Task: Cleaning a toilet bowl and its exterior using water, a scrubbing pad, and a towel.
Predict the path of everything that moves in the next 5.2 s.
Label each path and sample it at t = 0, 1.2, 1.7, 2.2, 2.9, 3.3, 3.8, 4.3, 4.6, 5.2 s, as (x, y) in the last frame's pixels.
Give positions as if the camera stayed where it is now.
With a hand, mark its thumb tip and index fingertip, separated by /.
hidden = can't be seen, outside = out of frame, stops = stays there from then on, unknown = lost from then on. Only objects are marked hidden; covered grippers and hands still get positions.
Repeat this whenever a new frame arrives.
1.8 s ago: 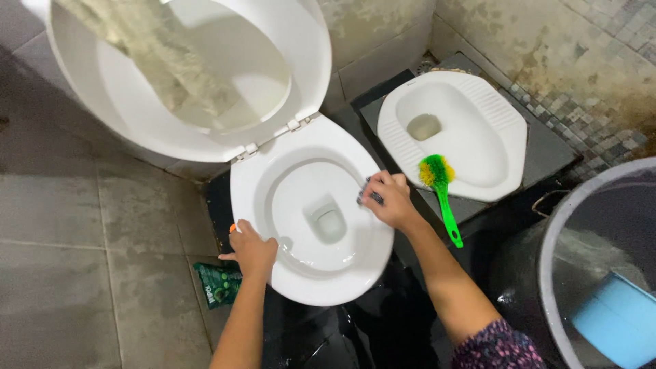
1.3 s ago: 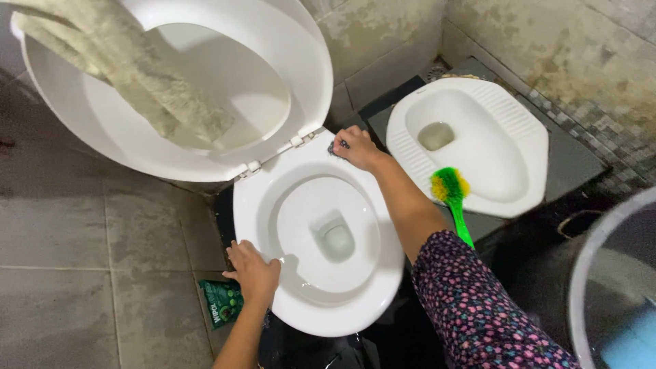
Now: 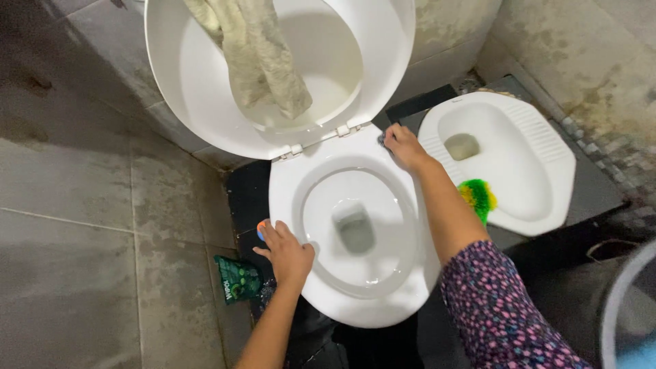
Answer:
large steel wool scrubbing pad: (384, 139) (427, 190) (437, 221) (435, 262) (439, 224) (432, 273) (434, 193) (430, 283) (436, 248) (435, 217)
left hand: (303, 247)/(284, 230) (301, 248)/(280, 228) (326, 255)/(319, 244) (416, 293)/(407, 271) (425, 278)/(406, 271) (424, 275)/(406, 269) (428, 274)/(411, 273) (427, 272)/(410, 265) stops
right hand: (385, 141)/(386, 139) (430, 195)/(429, 191) (438, 228)/(438, 219) (434, 271)/(436, 263) (436, 224)/(437, 220) (423, 278)/(429, 276) (434, 194)/(432, 190) (421, 287)/(425, 288) (433, 254)/(436, 249) (437, 219)/(436, 214)

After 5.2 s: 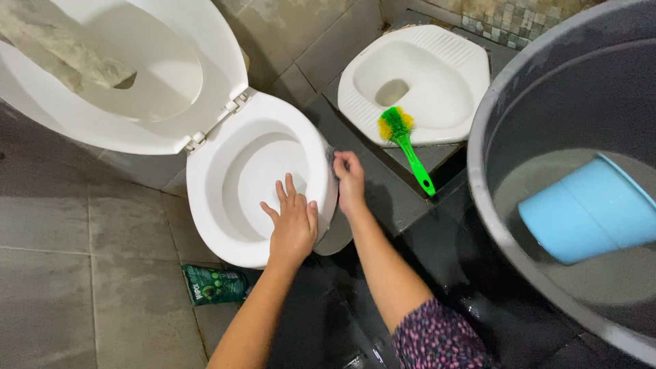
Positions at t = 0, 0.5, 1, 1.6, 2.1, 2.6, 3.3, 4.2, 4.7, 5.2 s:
large steel wool scrubbing pad: (332, 159) (334, 204) (337, 155) (300, 223) (260, 255) (237, 255) (278, 255) (287, 245) (303, 239) (289, 250)
left hand: (312, 202)/(304, 209) (314, 202)/(304, 200) (315, 206)/(304, 205) (287, 229)/(283, 218) (252, 262)/(243, 253) (242, 263)/(220, 260) (292, 244)/(265, 267) (293, 240)/(280, 254) (309, 215)/(294, 246) (294, 249)/(275, 261)
right hand: (334, 160)/(333, 157) (332, 210)/(336, 209) (338, 158)/(338, 154) (296, 228)/(296, 223) (282, 243)/(267, 228) (259, 232)/(246, 232) (285, 202)/(281, 206) (272, 196)/(266, 201) stops

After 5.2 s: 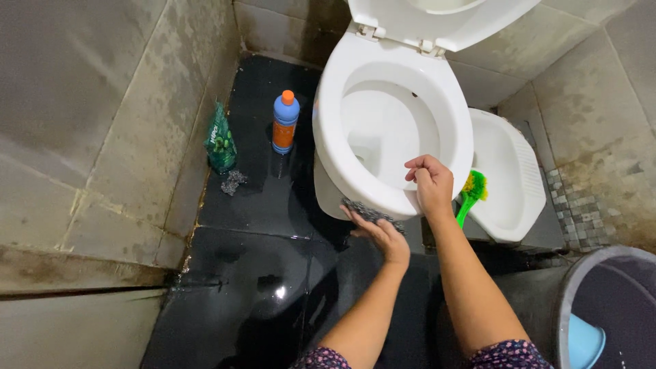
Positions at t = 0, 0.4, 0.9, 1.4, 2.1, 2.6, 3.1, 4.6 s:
large steel wool scrubbing pad: (370, 214) (389, 219) (395, 216) (395, 216) (360, 200) (329, 170) (330, 161) (354, 189)
left hand: (376, 218)/(346, 209) (415, 218)/(369, 217) (409, 216)/(369, 213) (421, 212)/(378, 211) (385, 205)/(344, 191) (343, 175)/(316, 161) (337, 170)/(322, 159) (369, 197)/(341, 180)
right hand: (421, 171)/(408, 167) (422, 172)/(409, 167) (426, 170)/(413, 162) (426, 169)/(413, 161) (423, 167)/(411, 160) (419, 166)/(409, 159) (401, 161)/(396, 171) (396, 156)/(393, 167)

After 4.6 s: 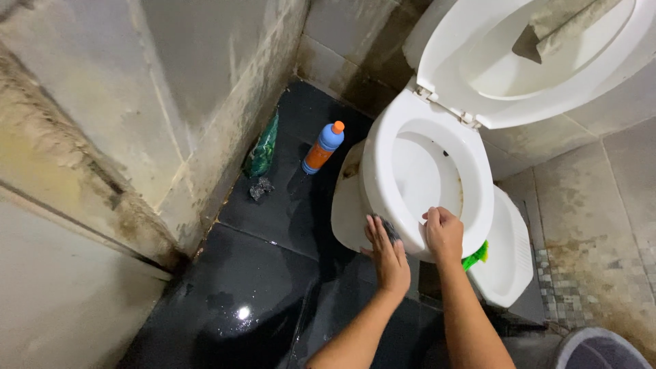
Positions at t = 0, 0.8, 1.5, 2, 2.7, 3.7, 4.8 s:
large steel wool scrubbing pad: (387, 229) (392, 223) (393, 212) (407, 218) (378, 172) (378, 188) (367, 170)
left hand: (400, 240)/(377, 218) (402, 234)/(383, 209) (397, 221)/(385, 195) (427, 245)/(423, 214) (382, 181)/(367, 161) (378, 198)/(370, 175) (369, 176)/(363, 159)
right hand: (433, 209)/(425, 218) (432, 209)/(424, 217) (432, 213)/(425, 220) (434, 211)/(429, 218) (433, 213)/(425, 219) (433, 217)/(426, 221) (406, 210)/(408, 212)

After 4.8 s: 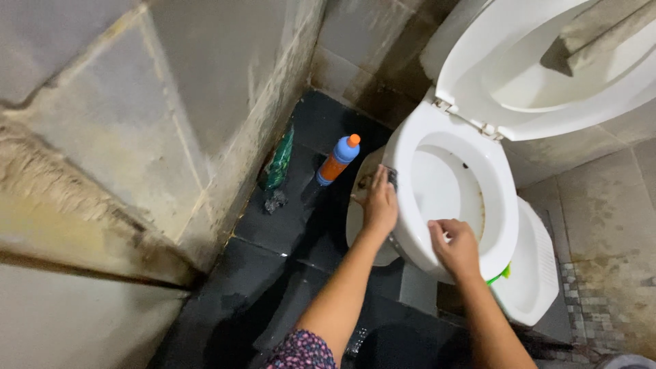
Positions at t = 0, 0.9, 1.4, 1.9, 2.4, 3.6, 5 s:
large steel wool scrubbing pad: (390, 178) (400, 168) (399, 205) (392, 177) (393, 171) (395, 174) (394, 164)
left hand: (392, 185)/(386, 166) (395, 172)/(394, 155) (397, 212)/(392, 191) (389, 184)/(389, 167) (389, 178)/(389, 162) (389, 183)/(392, 163) (387, 170)/(391, 150)
right hand: (432, 222)/(434, 223) (409, 207)/(419, 216) stops

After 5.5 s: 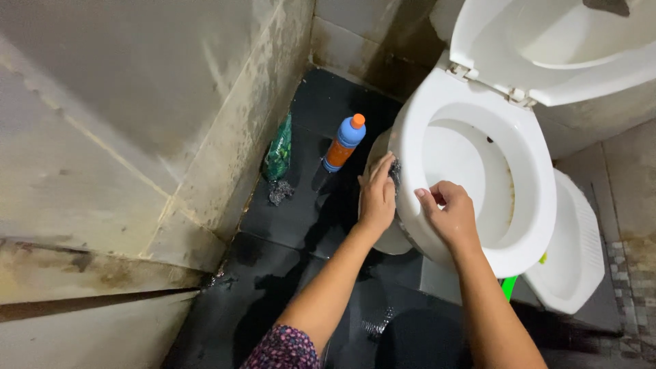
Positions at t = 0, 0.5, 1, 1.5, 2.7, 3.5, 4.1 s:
large steel wool scrubbing pad: (394, 172) (400, 128) (428, 156) (425, 124) (428, 96) stops
left hand: (388, 179)/(392, 154) (397, 131)/(395, 118) (422, 169)/(426, 144) (422, 143)/(422, 119) (459, 162)/(481, 142) (583, 286)/(610, 274) outside
right hand: (419, 192)/(429, 200) (417, 192)/(431, 201) (458, 195)/(456, 199) (462, 221)/(463, 219) (473, 219)/(468, 212) (620, 318)/(639, 305) outside

